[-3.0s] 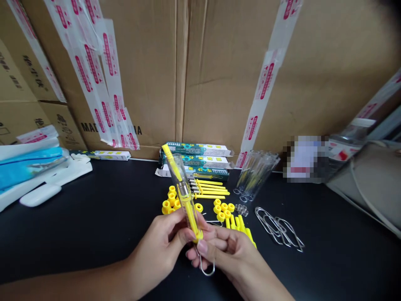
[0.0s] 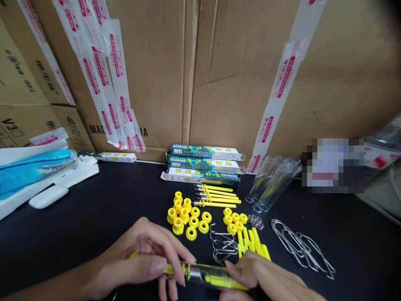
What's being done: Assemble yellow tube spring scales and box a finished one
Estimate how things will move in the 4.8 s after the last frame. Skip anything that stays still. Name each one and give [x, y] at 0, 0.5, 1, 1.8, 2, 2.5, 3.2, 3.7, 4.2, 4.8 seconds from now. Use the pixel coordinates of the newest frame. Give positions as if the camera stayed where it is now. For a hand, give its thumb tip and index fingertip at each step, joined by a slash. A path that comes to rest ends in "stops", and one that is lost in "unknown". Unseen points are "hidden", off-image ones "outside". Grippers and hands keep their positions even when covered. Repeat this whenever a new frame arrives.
clear tube spring scale with yellow rod and hook: [188, 272] [189, 255] [177, 236] [176, 229] [177, 233] [180, 241] [178, 223] [155, 187] [154, 203] [148, 214]
yellow flanged tube cap: [187, 204] [187, 204] [187, 204] [209, 193] [230, 216] [239, 235] [239, 234] [240, 238] [237, 243] [238, 246]
left hand: [169, 263]/[187, 289] [188, 266]/[193, 252] [172, 240]/[182, 234] [175, 233]/[184, 223] [176, 238]/[184, 229] [179, 247]/[182, 242] [181, 230]/[185, 219] [158, 178]/[165, 175] [165, 186]/[167, 178] [159, 194]/[170, 199]

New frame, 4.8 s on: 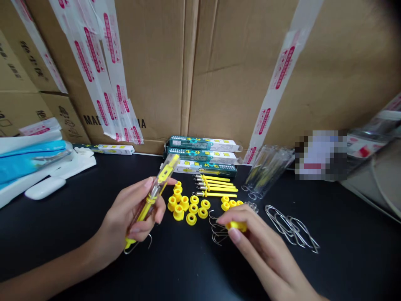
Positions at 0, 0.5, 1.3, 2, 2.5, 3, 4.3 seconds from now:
clear tube spring scale with yellow rod and hook: [151, 200] [155, 208] [178, 248] [194, 241] [191, 241] [194, 236] [186, 225]
yellow flanged tube cap: [236, 227] [243, 259] [254, 259] [264, 246] [252, 260] [249, 250] [233, 214]
left hand: [161, 180]/[171, 186] [158, 196]/[165, 217] [180, 221]/[173, 234] [192, 242]/[184, 246] [164, 197]/[178, 227] [195, 241]/[196, 240] [186, 235]/[186, 225]
right hand: [231, 230]/[220, 229] [230, 257]/[231, 272] [229, 251]/[228, 259] [231, 237]/[226, 234] [224, 253]/[214, 239] [223, 250]/[217, 231] [238, 214]/[226, 206]

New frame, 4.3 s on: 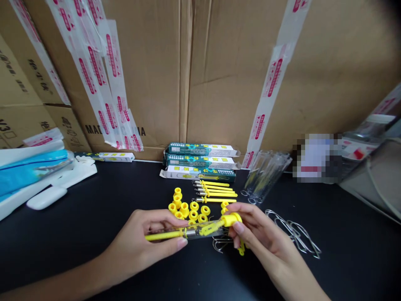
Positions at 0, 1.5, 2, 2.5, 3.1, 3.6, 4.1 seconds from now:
clear tube spring scale with yellow rod and hook: [187, 232] [189, 237] [188, 241] [187, 242] [188, 240] [188, 236] [187, 236]
yellow flanged tube cap: [232, 220] [226, 229] [222, 238] [223, 241] [222, 237] [221, 232] [220, 232]
left hand: [187, 242]/[187, 232] [182, 242]/[185, 238] [182, 245]/[185, 242] [185, 251]/[183, 247] [187, 249]/[194, 226] [190, 243]/[195, 232] [189, 242]/[194, 232]
right hand: [237, 220]/[226, 212] [228, 231]/[225, 225] [221, 245]/[221, 234] [221, 249]/[224, 239] [221, 244]/[221, 233] [223, 241]/[221, 223] [223, 241]/[219, 227]

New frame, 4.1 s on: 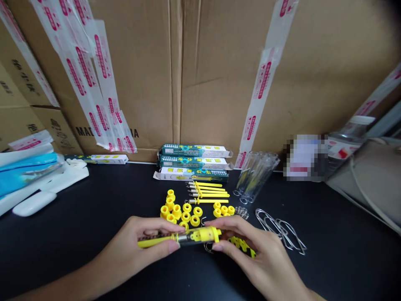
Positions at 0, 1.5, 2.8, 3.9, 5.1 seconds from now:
clear tube spring scale with yellow rod and hook: [178, 239] [179, 242] [177, 236] [177, 230] [178, 245]
yellow flanged tube cap: [210, 234] [214, 238] [212, 229] [221, 218] [213, 241]
small yellow adjusting nut: hidden hidden [227, 215] [248, 232] [245, 247]
left hand: [179, 245]/[185, 234] [181, 244]/[186, 238] [178, 243]/[183, 230] [176, 235]/[181, 225] [175, 252]/[185, 240]
right hand: [213, 242]/[209, 229] [226, 214]/[224, 215] [229, 217]/[223, 210] [221, 220]/[212, 214] [212, 249]/[207, 235]

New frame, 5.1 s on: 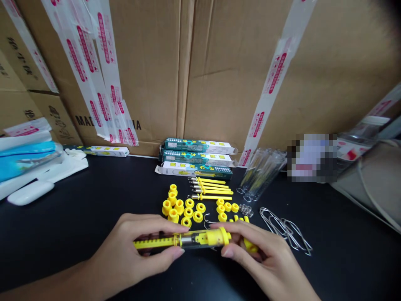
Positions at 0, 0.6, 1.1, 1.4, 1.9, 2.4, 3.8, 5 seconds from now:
yellow flanged tube cap: [217, 237] [219, 246] [218, 241] [218, 241] [216, 232] [216, 230] [214, 229] [215, 232]
small yellow adjusting nut: [251, 245] [260, 256] [255, 251] [255, 252] [253, 224] [237, 229] [227, 227] [228, 232]
left hand: [177, 248]/[188, 236] [182, 247]/[188, 240] [183, 251]/[190, 236] [184, 253]/[189, 236] [181, 242]/[187, 231] [182, 241]/[187, 229] [178, 239]/[183, 228] [179, 242]/[185, 230]
right hand: [216, 246]/[210, 232] [218, 259]/[219, 243] [216, 247]/[220, 247] [215, 250]/[223, 254] [256, 219]/[234, 198] [230, 231]/[234, 214] [226, 233]/[215, 220] [229, 236]/[220, 237]

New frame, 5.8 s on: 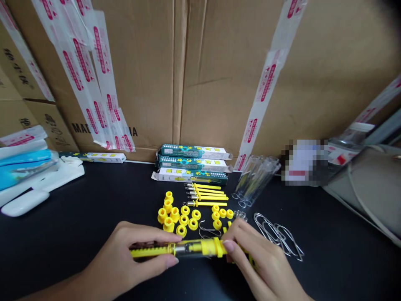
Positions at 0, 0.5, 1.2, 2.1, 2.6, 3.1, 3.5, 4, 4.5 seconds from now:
clear tube spring scale with yellow rod and hook: [175, 249] [174, 241] [175, 243] [175, 246] [176, 245] [175, 243] [176, 247] [177, 255] [177, 259]
yellow flanged tube cap: [212, 247] [207, 236] [208, 239] [208, 243] [210, 242] [210, 242] [210, 245] [214, 256] [215, 265]
small yellow adjusting nut: [224, 247] [219, 234] [220, 237] [221, 244] [223, 243] [223, 246] [224, 249] [228, 258] [231, 268]
left hand: [172, 256]/[179, 242] [173, 247]/[177, 237] [173, 249]/[180, 238] [172, 250]/[180, 239] [174, 250]/[181, 239] [175, 252]/[183, 239] [176, 254]/[182, 240] [178, 264]/[185, 248] [178, 268]/[185, 251]
right hand: [225, 238]/[224, 260] [223, 242]/[217, 230] [221, 243]/[214, 233] [224, 253]/[216, 246] [227, 245]/[219, 246] [226, 247]/[223, 242] [229, 252]/[222, 244] [230, 258]/[227, 270] [231, 278]/[229, 282]

